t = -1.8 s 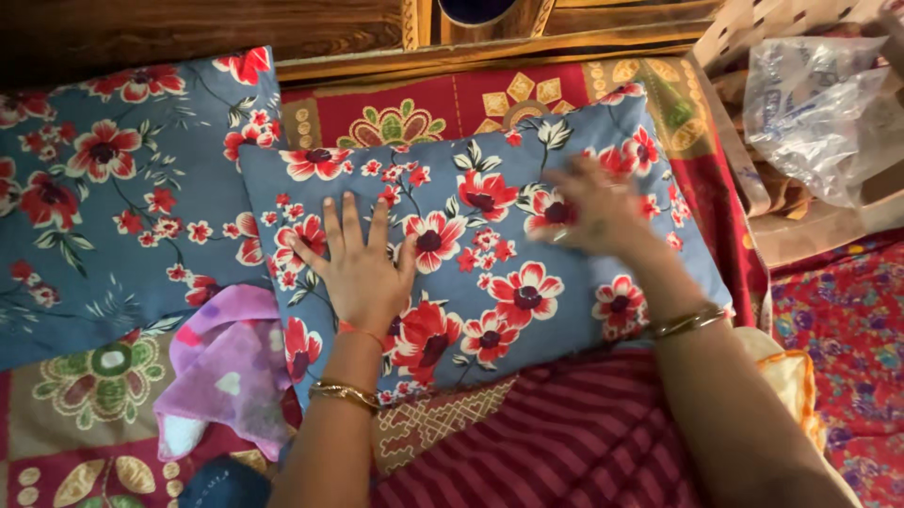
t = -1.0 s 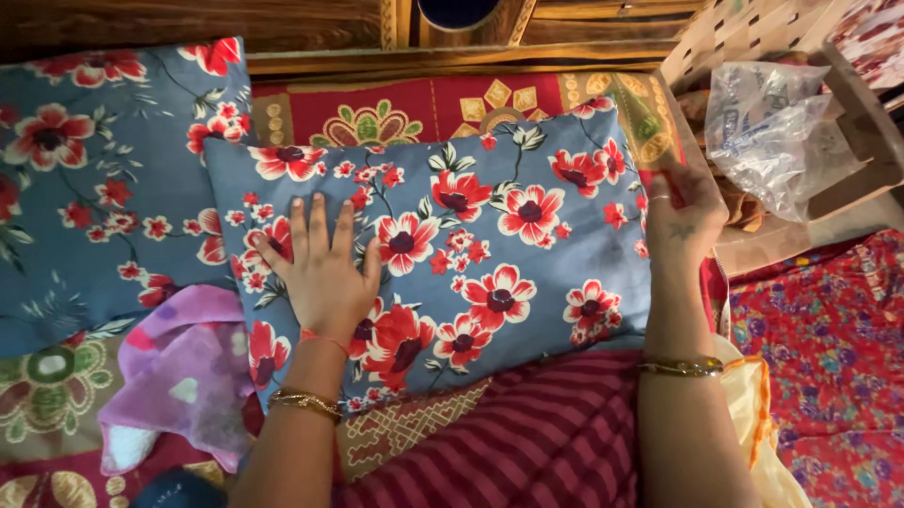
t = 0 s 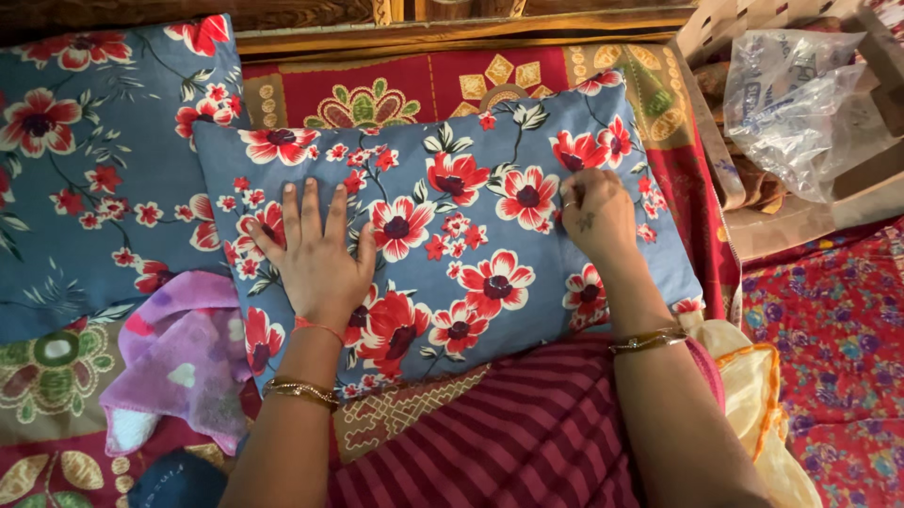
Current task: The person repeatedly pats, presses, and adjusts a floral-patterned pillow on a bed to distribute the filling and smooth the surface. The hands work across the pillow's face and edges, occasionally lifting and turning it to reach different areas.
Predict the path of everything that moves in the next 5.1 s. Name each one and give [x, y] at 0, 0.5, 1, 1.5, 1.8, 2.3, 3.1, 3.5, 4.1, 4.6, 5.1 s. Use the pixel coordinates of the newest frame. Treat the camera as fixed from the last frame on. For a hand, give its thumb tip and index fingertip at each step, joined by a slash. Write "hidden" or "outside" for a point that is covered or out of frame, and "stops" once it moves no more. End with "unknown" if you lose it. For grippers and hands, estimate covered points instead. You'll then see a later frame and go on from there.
left hand: [368, 228]/[340, 188] [367, 229]/[339, 187] [374, 222]/[352, 197] [509, 227]/[499, 198] [504, 219]/[500, 216] [488, 214]/[485, 212] [518, 211]/[516, 202] [498, 207]/[492, 205] [539, 230]/[532, 213] [524, 226]/[521, 224] [536, 224]/[534, 215]
right hand: [573, 188]/[575, 185] [705, 145]/[686, 155] [605, 150]/[640, 128] [585, 161]/[579, 158] [585, 155]/[579, 154] [586, 157]/[581, 158] stops

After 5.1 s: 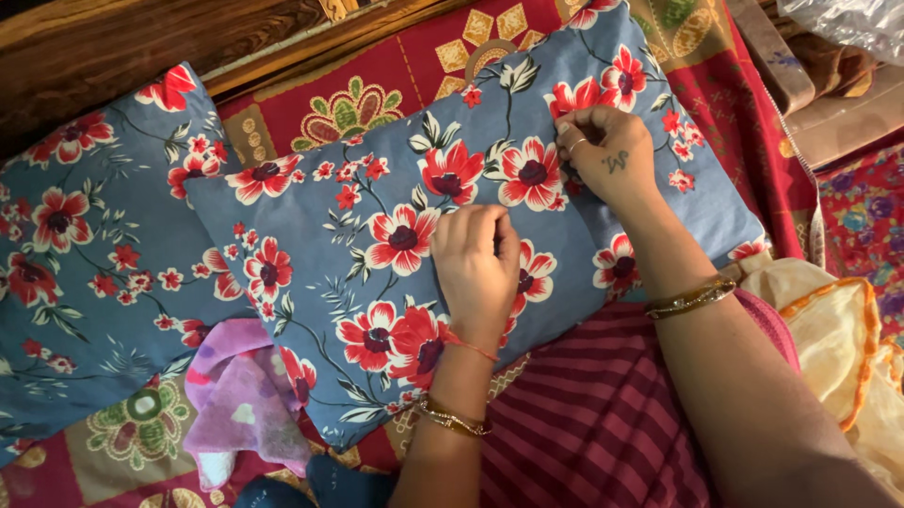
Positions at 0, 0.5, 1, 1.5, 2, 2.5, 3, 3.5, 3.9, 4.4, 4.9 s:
left hand: [507, 219]/[501, 210] [517, 218]/[512, 213] [502, 219]/[493, 220] [495, 213]/[486, 201] [500, 211]/[495, 201] [418, 194]/[415, 199] [433, 242]/[407, 208] [287, 246]/[223, 233] [349, 251]/[311, 223] stops
right hand: [565, 127]/[564, 129] [566, 128]/[563, 130] [567, 128]/[563, 128] [566, 128]/[565, 128] [567, 129]/[565, 128] [567, 128]/[566, 130] [569, 128]/[565, 126] [567, 121]/[563, 118] [464, 284]/[456, 252] [528, 170]/[523, 161] [599, 97]/[596, 94]

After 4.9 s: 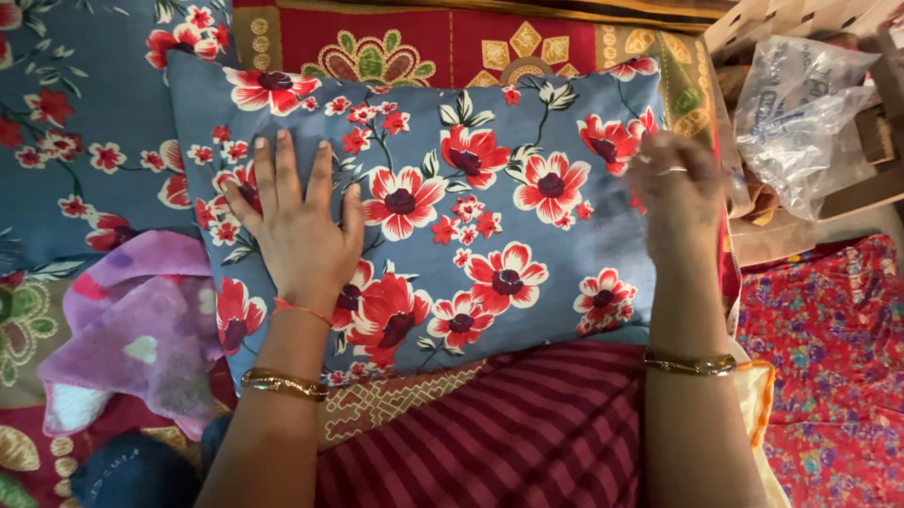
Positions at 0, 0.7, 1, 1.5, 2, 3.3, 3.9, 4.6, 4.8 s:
right hand: [661, 140]/[654, 137] [715, 149]/[711, 157] [626, 208]/[628, 193] [631, 217]/[635, 199] [641, 188]/[638, 183] [563, 225]/[573, 200] [602, 171]/[604, 174] [515, 236]/[518, 216] [553, 203]/[552, 201]

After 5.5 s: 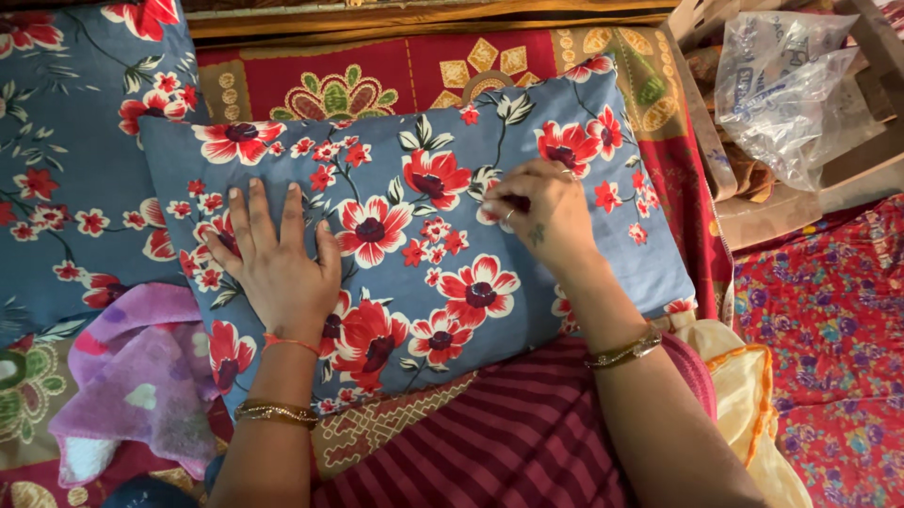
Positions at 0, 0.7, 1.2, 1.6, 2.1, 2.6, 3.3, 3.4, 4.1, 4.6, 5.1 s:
right hand: [486, 207]/[491, 191] [485, 212]/[491, 167] [579, 155]/[583, 147] [572, 191]/[556, 169] [556, 200]/[562, 171] [581, 175]/[582, 169] [596, 177]/[588, 184] [600, 163]/[602, 170] [603, 175]/[606, 183] [536, 266]/[537, 203] [534, 236]/[531, 229]

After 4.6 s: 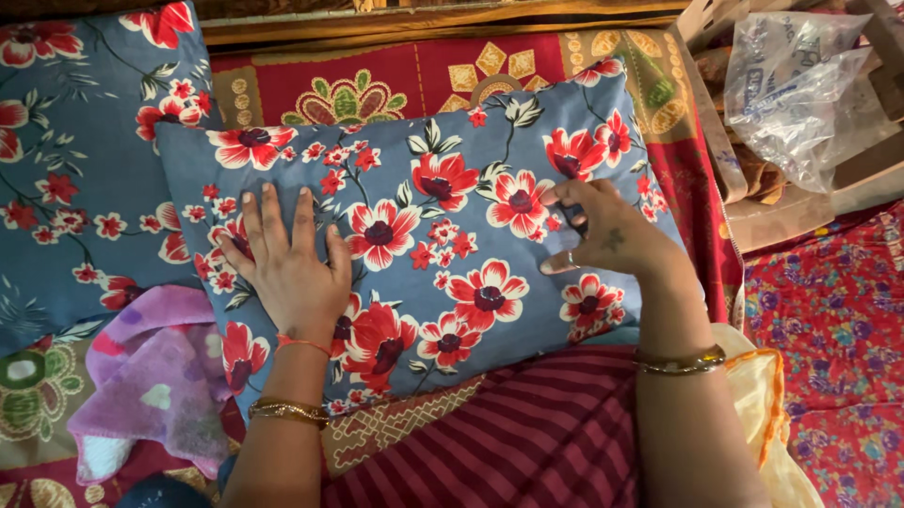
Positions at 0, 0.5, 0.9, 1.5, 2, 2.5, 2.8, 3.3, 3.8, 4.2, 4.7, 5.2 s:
right hand: [548, 269]/[549, 205] [546, 239]/[543, 231] [572, 197]/[572, 200] [589, 188]/[644, 166] [635, 156]/[661, 162] [539, 200]/[542, 178] [574, 176]/[600, 145] [591, 186]/[640, 184] [647, 145]/[668, 159] [545, 190]/[551, 177] [621, 176]/[637, 158] [549, 164]/[539, 150]

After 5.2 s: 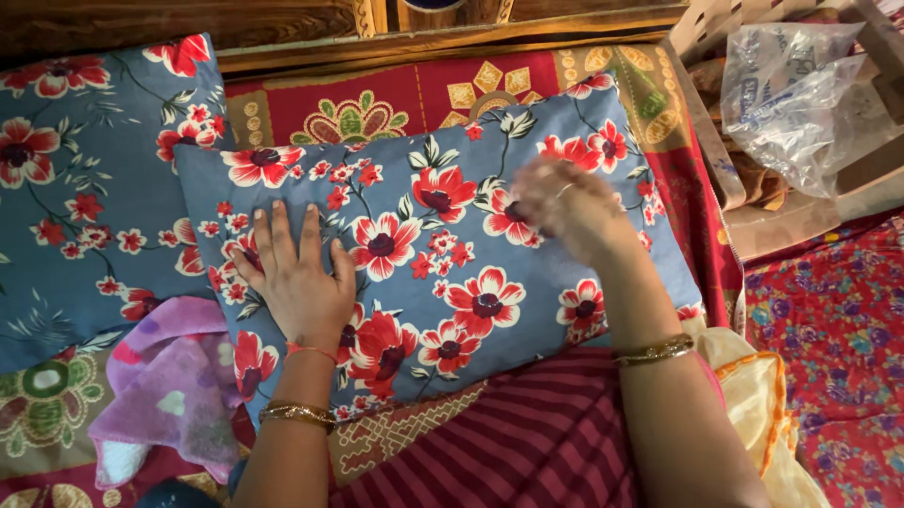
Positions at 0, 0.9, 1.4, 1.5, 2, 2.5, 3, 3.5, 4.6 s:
blue pillow with red flowers: [434, 253] [434, 253] [430, 251] [432, 248] [431, 251] [453, 238] [523, 208] [412, 156] [345, 198]
left hand: [336, 245]/[312, 211] [336, 247]/[312, 212] [342, 243]/[311, 210] [422, 273]/[374, 215] [484, 306]/[483, 257] [446, 239]/[454, 198] [549, 165]/[504, 139] outside [141, 238]/[67, 209]
right hand: [542, 176]/[533, 164] [611, 179]/[634, 168] [591, 189]/[647, 172] [589, 188]/[632, 175] [641, 144]/[654, 140] [743, 169]/[748, 170] [659, 161]/[648, 162] [661, 137]/[646, 143] [647, 151]/[652, 141]

